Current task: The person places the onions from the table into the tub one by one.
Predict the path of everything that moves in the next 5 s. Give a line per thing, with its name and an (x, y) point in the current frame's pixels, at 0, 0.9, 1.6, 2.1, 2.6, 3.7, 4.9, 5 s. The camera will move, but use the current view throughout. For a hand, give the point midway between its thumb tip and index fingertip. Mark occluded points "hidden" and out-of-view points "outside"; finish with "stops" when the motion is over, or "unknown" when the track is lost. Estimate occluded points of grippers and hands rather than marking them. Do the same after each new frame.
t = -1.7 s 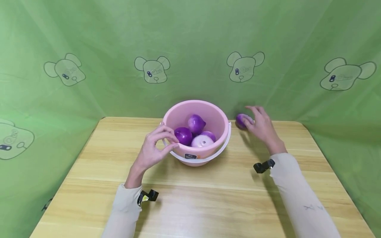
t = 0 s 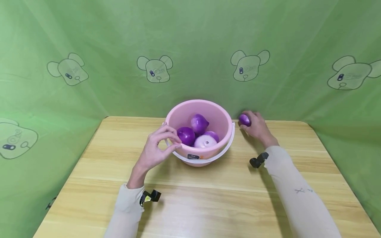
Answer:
purple onion: (246, 120) (250, 119) (250, 118) (251, 117) (255, 114) (258, 112) stops
right hand: (251, 120) (254, 118) (255, 116) (255, 115) (259, 112) (261, 110) (266, 112) (264, 113)

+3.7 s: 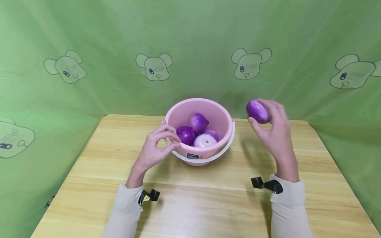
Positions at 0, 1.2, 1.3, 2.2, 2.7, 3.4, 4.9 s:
purple onion: (259, 111) (263, 111) (261, 111) (243, 115) (233, 117) (226, 119) (195, 125)
right hand: (262, 110) (267, 112) (265, 113) (249, 117) (240, 120) (232, 121) (226, 122)

